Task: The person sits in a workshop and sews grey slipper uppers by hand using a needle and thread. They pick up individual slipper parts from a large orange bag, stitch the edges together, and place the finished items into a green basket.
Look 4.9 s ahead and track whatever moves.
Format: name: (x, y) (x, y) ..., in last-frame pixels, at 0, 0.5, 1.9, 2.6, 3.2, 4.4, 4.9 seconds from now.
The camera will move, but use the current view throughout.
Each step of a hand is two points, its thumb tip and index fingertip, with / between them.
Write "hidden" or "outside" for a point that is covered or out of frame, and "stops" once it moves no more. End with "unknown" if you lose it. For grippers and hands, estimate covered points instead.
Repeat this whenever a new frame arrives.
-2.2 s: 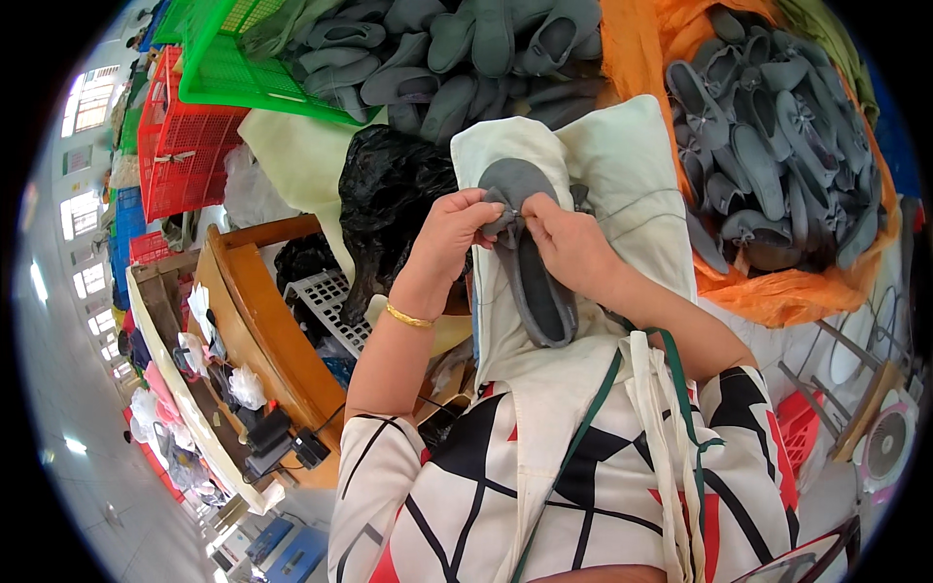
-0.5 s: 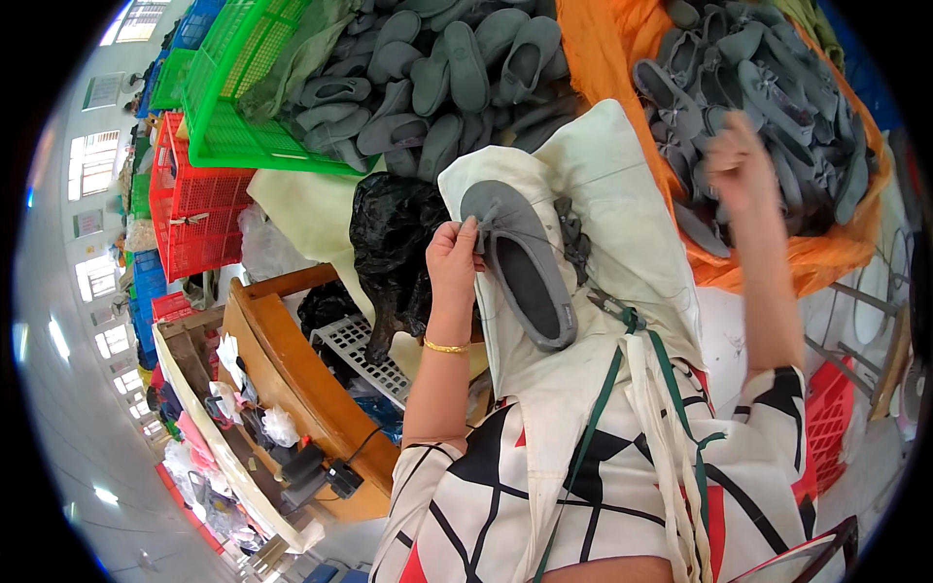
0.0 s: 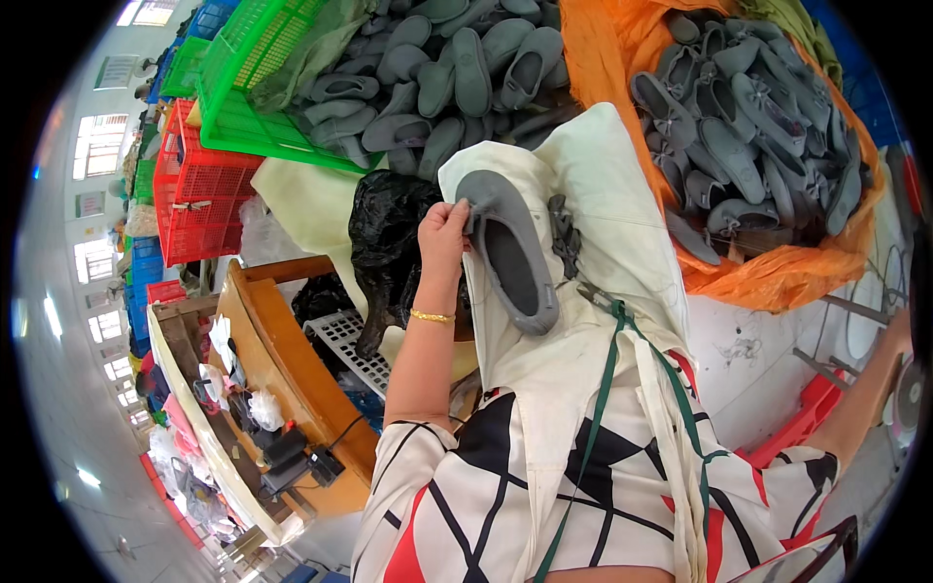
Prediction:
grey slipper with bow: (507, 251) (517, 240) (515, 255) (546, 312) (552, 303) (540, 309) (553, 296)
needle with grey thread: (715, 149) (717, 171) (518, 195) (602, 244) (728, 299) (546, 258) (836, 272)
left hand: (465, 200)/(462, 218) (523, 245)/(531, 231) (502, 227)/(507, 200) (558, 262)/(566, 241) (558, 253)/(556, 261) (555, 266)/(551, 273) (556, 260)/(549, 264)
right hand: (905, 295)/(904, 295) (725, 184)/(720, 173) (538, 161)/(538, 187) (608, 228)/(595, 244) (735, 317)/(737, 315) (557, 259)/(553, 253) (853, 274)/(853, 273)

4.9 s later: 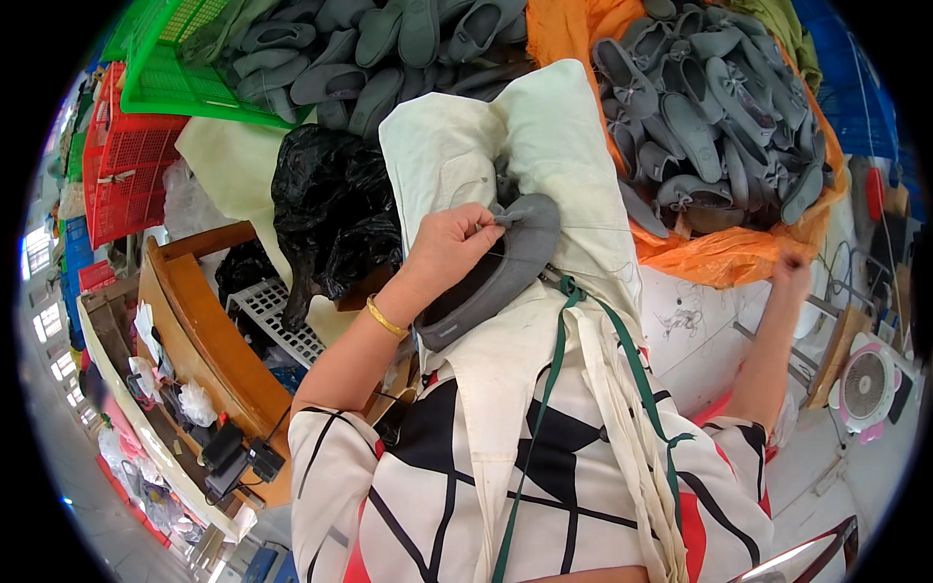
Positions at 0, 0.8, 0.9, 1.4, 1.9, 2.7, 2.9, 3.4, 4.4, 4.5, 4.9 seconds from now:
grey slipper with bow: (496, 271) (490, 273) (482, 272) (479, 263) (495, 276) (482, 281) (479, 287) (489, 273) stops
needle with grey thread: (781, 251) (835, 277) (822, 275) (738, 266) (544, 258) (501, 227) (492, 226) (764, 216) (604, 194) stops
left hand: (499, 231)/(491, 235) (492, 231)/(488, 218) (481, 236)/(475, 224) (480, 210)/(468, 208) (524, 244)/(514, 256) (491, 222)/(493, 225) (497, 226)/(501, 226) (498, 221)/(495, 223) (500, 220)/(498, 220) (499, 220)/(496, 218) (507, 225)/(503, 220)
right hand: (799, 255)/(799, 254) (831, 281)/(834, 279) (842, 316)/(845, 315) (725, 221)/(729, 212) (549, 265)/(556, 259) (522, 229)/(522, 226) (508, 233)/(507, 225) (781, 214)/(781, 213) (603, 200)/(606, 201) (604, 199)/(608, 201) (606, 202)/(616, 203)

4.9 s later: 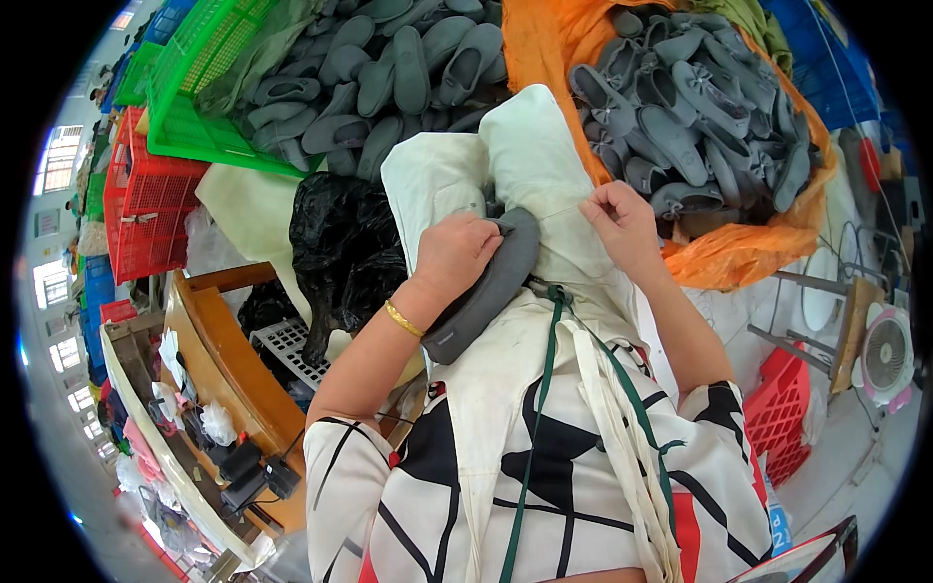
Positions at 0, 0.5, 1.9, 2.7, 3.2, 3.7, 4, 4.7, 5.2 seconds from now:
grey slipper with bow: (485, 286) (485, 285) (482, 291) (480, 289) (485, 286) (487, 285) (493, 281) (460, 285) (459, 297)
needle with grey thread: (582, 204) (642, 144) hidden hidden (536, 240) (543, 235) (568, 237) hidden hidden
metal thread snips on green strap: (541, 287) (541, 287) (516, 240) (511, 269) (538, 276) stops
left hand: (496, 240)/(493, 236) (492, 234)/(486, 234) (493, 228)/(494, 232) (489, 224)/(491, 228) (493, 265)/(491, 268) (481, 259)/(483, 262) (508, 274)/(513, 265) (475, 297)/(485, 275) (482, 307)/(486, 288)
right hand: (584, 209)/(593, 209) (635, 154)/(635, 148) (516, 249)/(529, 234) (513, 279)/(526, 261) (547, 249)/(550, 240) (555, 250)/(557, 247) (573, 242)/(570, 245) (511, 267)/(519, 251) (508, 273)/(510, 250)

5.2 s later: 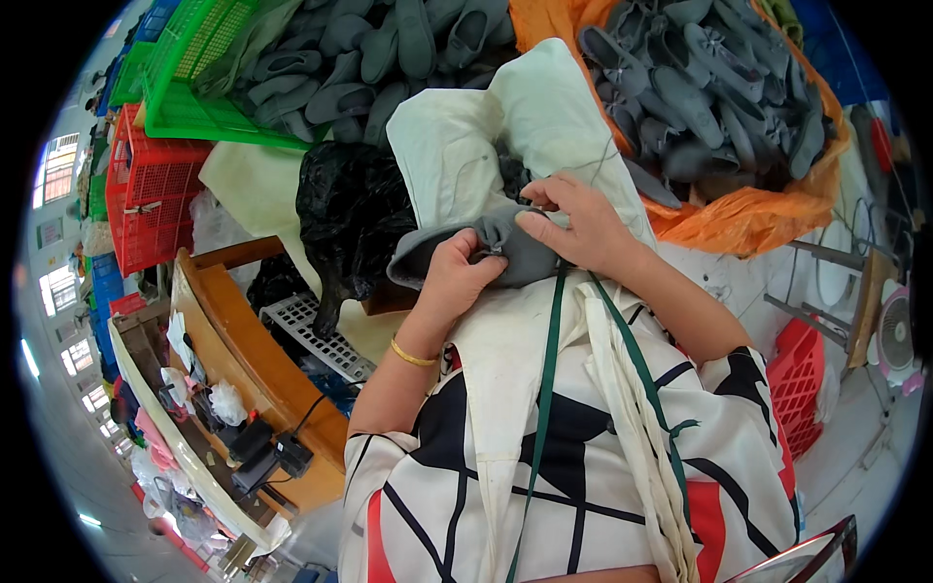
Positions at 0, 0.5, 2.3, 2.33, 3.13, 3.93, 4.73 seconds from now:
needle with grey thread: hidden hidden hidden hidden (576, 154) (529, 185) (541, 182)
large orange bag of slippers: (685, 93) (685, 93) (714, 127) (707, 126) (690, 110) stops
small grey fabric bow: hidden hidden hidden hidden hidden (515, 194) (524, 222)
left hand: (502, 261)/(506, 241) (499, 245)/(487, 257) (469, 167)/(463, 165) (469, 170)/(462, 166) (502, 162)/(492, 165) (515, 202)/(505, 182) (504, 232)/(503, 211)
right hand: (530, 221)/(531, 199) (522, 223)/(531, 203) (797, 330)/(795, 333) (799, 322)/(796, 326) (585, 156)/(588, 155) (530, 188)/(535, 193) (551, 195)/(544, 191)

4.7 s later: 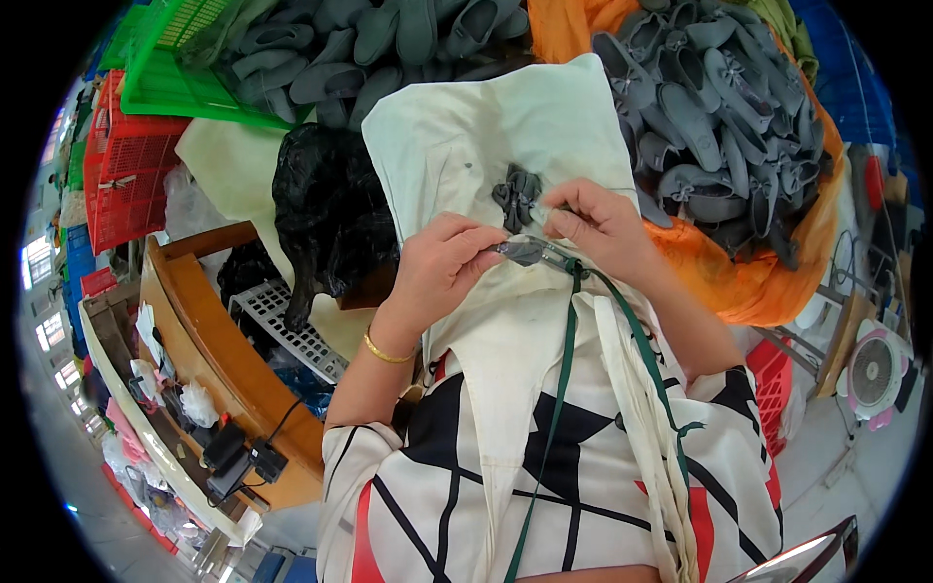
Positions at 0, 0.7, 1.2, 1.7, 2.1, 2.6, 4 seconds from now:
needle with grey thread: (542, 208) (524, 268) (521, 272) (524, 282) (528, 286) (532, 285) (628, 217)
small grey fabric bow: (520, 251) (525, 280) (524, 282) (530, 296) (535, 298) (538, 298) (497, 211)
left hand: (498, 258)/(499, 238) (501, 284)/(505, 266) (505, 287)/(506, 266) (512, 299)/(515, 280) (516, 302)/(520, 283) (521, 302)/(523, 285) (479, 225)/(477, 209)
right hand: (552, 224)/(544, 219) (550, 274)/(534, 268) (547, 277)/(533, 271) (546, 290)/(532, 287) (555, 293)/(536, 292) (546, 292)/(540, 293) (647, 203)/(651, 218)

